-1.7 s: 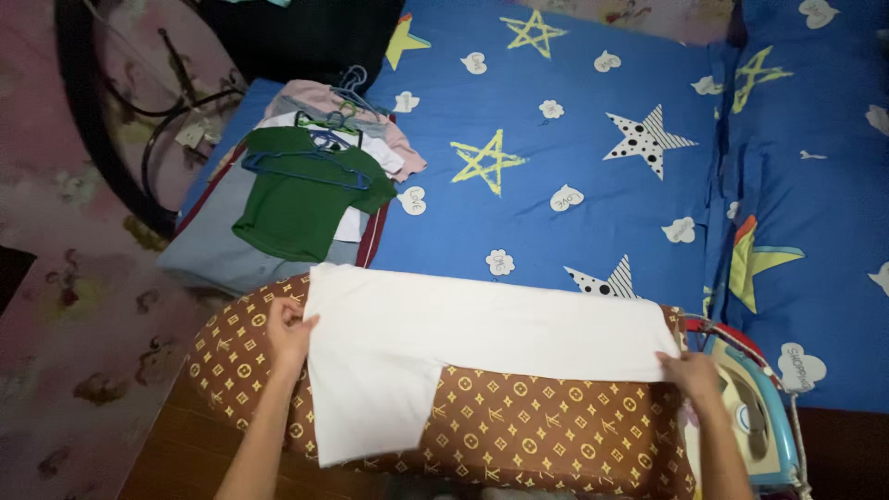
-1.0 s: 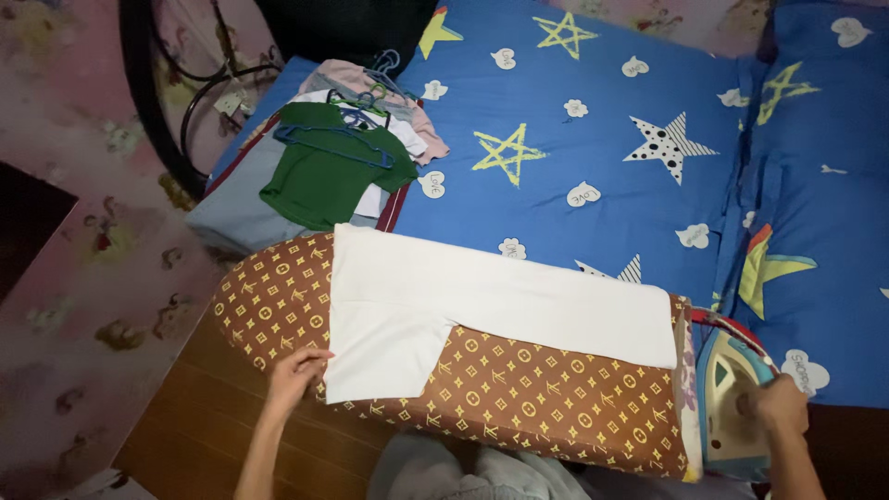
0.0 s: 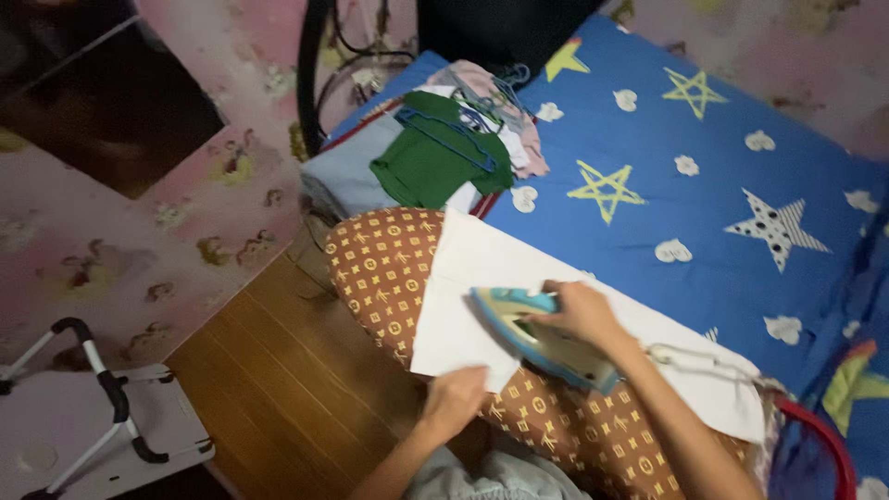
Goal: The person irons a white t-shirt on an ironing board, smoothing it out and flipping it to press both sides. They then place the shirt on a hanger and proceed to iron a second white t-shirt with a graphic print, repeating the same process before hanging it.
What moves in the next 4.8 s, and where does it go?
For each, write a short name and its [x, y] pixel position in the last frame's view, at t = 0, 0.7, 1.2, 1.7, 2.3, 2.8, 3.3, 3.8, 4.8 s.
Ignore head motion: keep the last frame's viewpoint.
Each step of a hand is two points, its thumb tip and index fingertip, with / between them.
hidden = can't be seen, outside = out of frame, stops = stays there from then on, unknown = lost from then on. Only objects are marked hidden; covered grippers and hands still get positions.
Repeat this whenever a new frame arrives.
blue and cream iron: [545, 337] [496, 337] [497, 335] [499, 324] [496, 350] [493, 353] [502, 330] [492, 322] [833, 499]
left hand: [480, 377]/[476, 361] [431, 365]/[420, 368] [419, 362]/[419, 366] [416, 362]/[419, 367] [415, 371]/[414, 373] [414, 374]/[413, 369] [417, 368]/[415, 365] [422, 368]/[420, 367] [406, 322]/[395, 324]
right hand: [526, 322]/[543, 296] [464, 334]/[484, 319] [467, 328]/[489, 315] [471, 300]/[496, 293] [470, 355]/[480, 334] [472, 368]/[472, 343] [474, 314]/[494, 308] [464, 301]/[483, 294] [829, 451]/[865, 462]

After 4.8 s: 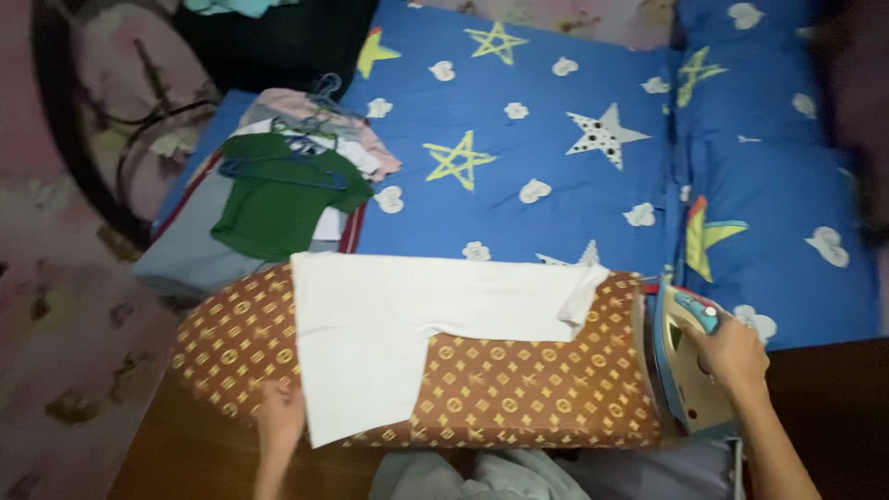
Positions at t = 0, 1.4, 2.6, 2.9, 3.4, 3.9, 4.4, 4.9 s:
white t-shirt with round logo: [424, 303] [435, 308] [471, 344] [468, 352] [471, 353] [458, 341] stops
blue and cream iron: [702, 361] [710, 373] [710, 373] [710, 373] [710, 373] [710, 373] [692, 371] [577, 338]
left hand: [297, 386]/[287, 393] [342, 406]/[341, 381] [300, 475]/[288, 455] [266, 376]/[245, 364] [300, 356]/[293, 353] [261, 378]/[238, 376] [261, 380]/[254, 390] [295, 385]/[282, 377]
right hand: [682, 325]/[710, 319] [569, 309]/[590, 306] [645, 413]/[662, 422] [640, 350]/[653, 346] [620, 287]/[633, 296] [652, 348]/[675, 321] [682, 349]/[706, 349] [561, 321]/[568, 285]

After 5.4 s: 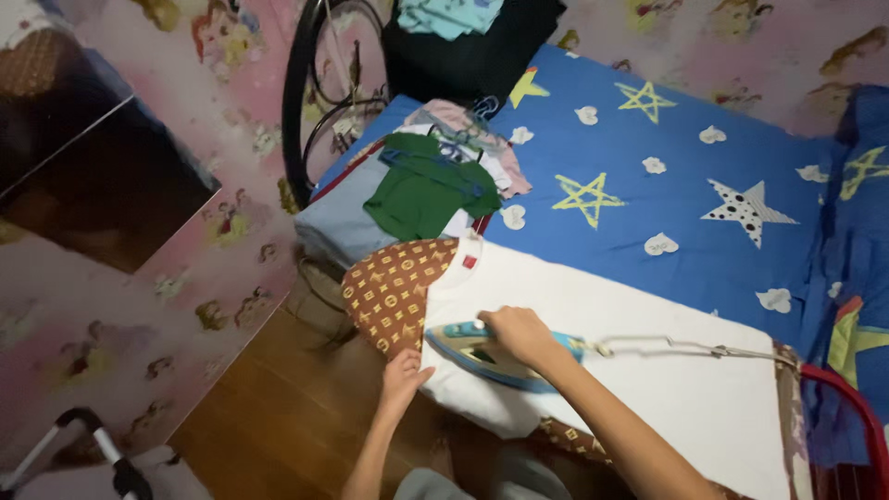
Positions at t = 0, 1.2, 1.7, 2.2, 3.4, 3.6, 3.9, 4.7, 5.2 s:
blue and cream iron: [503, 353] [481, 327] [482, 330] [488, 341] [578, 400] [620, 415] [718, 440] [734, 447] [545, 370]
left hand: [432, 369]/[425, 361] [422, 362]/[419, 362] [422, 356]/[419, 356] [425, 379]/[417, 365] [418, 386]/[410, 375] [421, 385]/[411, 374] [421, 384]/[409, 373] [415, 371]/[406, 370] [430, 358]/[419, 371]
right hand: [480, 350]/[483, 327] [458, 316]/[470, 300] [457, 326]/[469, 308] [464, 344]/[470, 322] [554, 391]/[561, 379] [594, 405]/[605, 392] [688, 419]/[700, 402] [709, 434]/[716, 408] [525, 356]/[528, 344]

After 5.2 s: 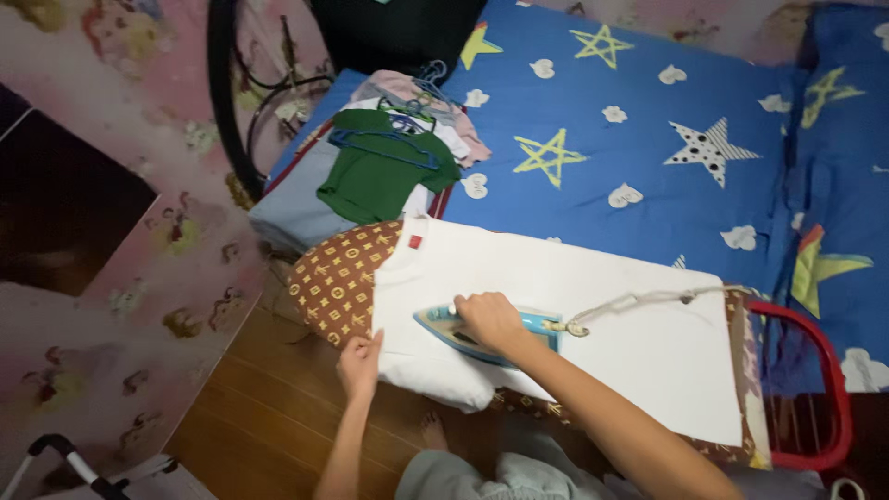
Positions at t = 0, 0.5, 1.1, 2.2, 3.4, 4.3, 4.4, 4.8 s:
blue and cream iron: [486, 333] [506, 293] [691, 311] [517, 315] [813, 418] [807, 390] stops
left hand: [380, 335]/[372, 348] [378, 335]/[372, 352] [376, 339]/[369, 354] [389, 285]/[385, 294] [366, 330]/[355, 329] [382, 319]/[369, 315] [385, 321]/[372, 315] [399, 336]/[394, 317]
right hand: [465, 322]/[468, 310] [482, 268]/[497, 257] [661, 275]/[688, 276] [481, 313]/[501, 300] [787, 377]/[827, 396] [714, 374]/[734, 388] [693, 388]/[718, 409] [700, 401]/[713, 423]

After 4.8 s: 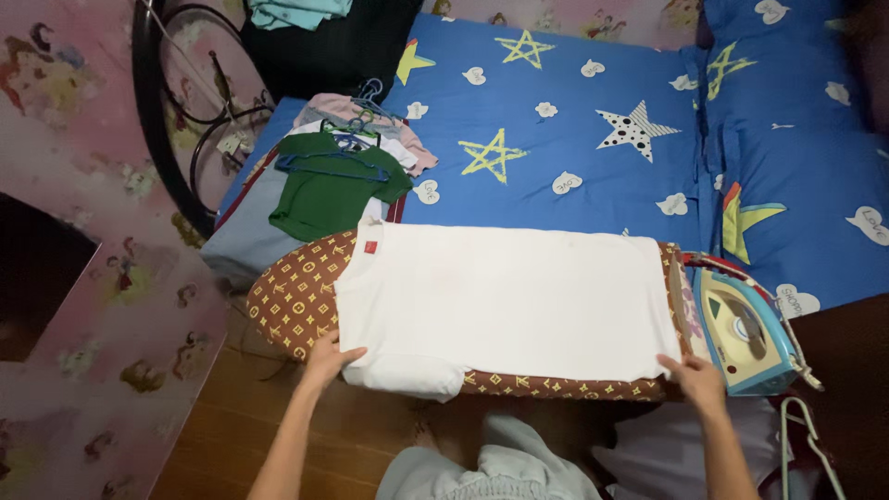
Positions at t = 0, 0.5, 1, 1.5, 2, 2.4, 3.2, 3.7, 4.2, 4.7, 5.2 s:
white t-shirt with round logo: [507, 303] [518, 325] [493, 368] [493, 373] [491, 327] [498, 326] [493, 323] [486, 316] stops
blue and cream iron: [742, 331] [742, 331] [742, 331] [742, 331] [742, 331] [742, 331] [742, 331] [742, 331] [746, 322] [547, 331] [571, 322]
left hand: [365, 349]/[359, 332] [326, 399]/[324, 359] [349, 494]/[342, 468] [353, 469]/[333, 454] [314, 410]/[293, 402] [338, 369]/[298, 366] [443, 251]/[445, 242] [475, 298]/[474, 271] [428, 254]/[410, 223] [339, 317]/[318, 321] [335, 318]/[326, 320]
right hand: [657, 355]/[672, 374] [765, 388]/[780, 403] [691, 494]/[704, 498] [664, 492]/outside [646, 279]/[648, 285] [639, 250]/[646, 254] [652, 357]/[665, 368] [663, 331]/[701, 301] [750, 311]/[767, 280] [565, 326]/[547, 294] [543, 303]/[572, 296]

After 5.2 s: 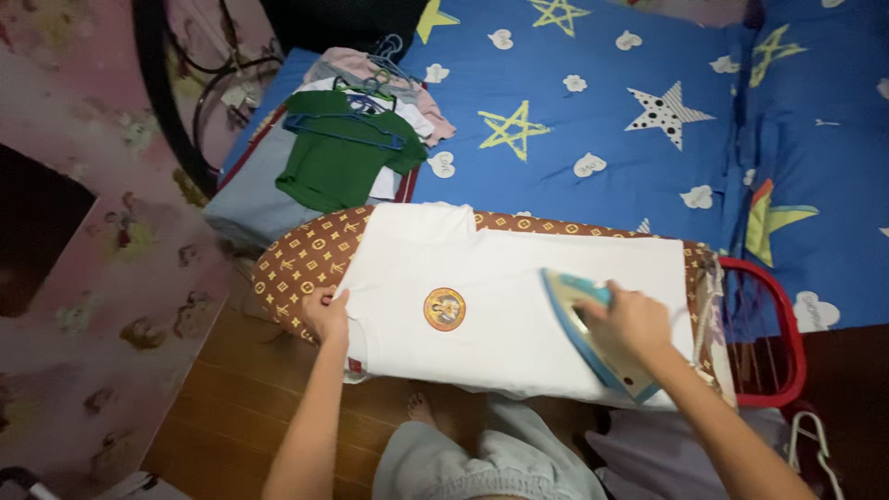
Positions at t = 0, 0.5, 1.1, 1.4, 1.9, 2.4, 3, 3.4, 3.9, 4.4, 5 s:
blue and cream iron: [604, 333] [577, 347] [525, 360] [640, 343] [711, 331] [543, 296] [638, 291] [702, 292] [489, 285] [411, 275] [407, 269]
right hand: [574, 307]/[603, 302] [550, 334]/[573, 321] [493, 352]/[510, 336] [617, 312]/[650, 318] [677, 297]/[717, 302] [509, 287]/[534, 270] [611, 260]/[644, 266] [674, 258]/[713, 265] [469, 279]/[483, 251] [376, 259]/[402, 242] [375, 264]/[400, 244]

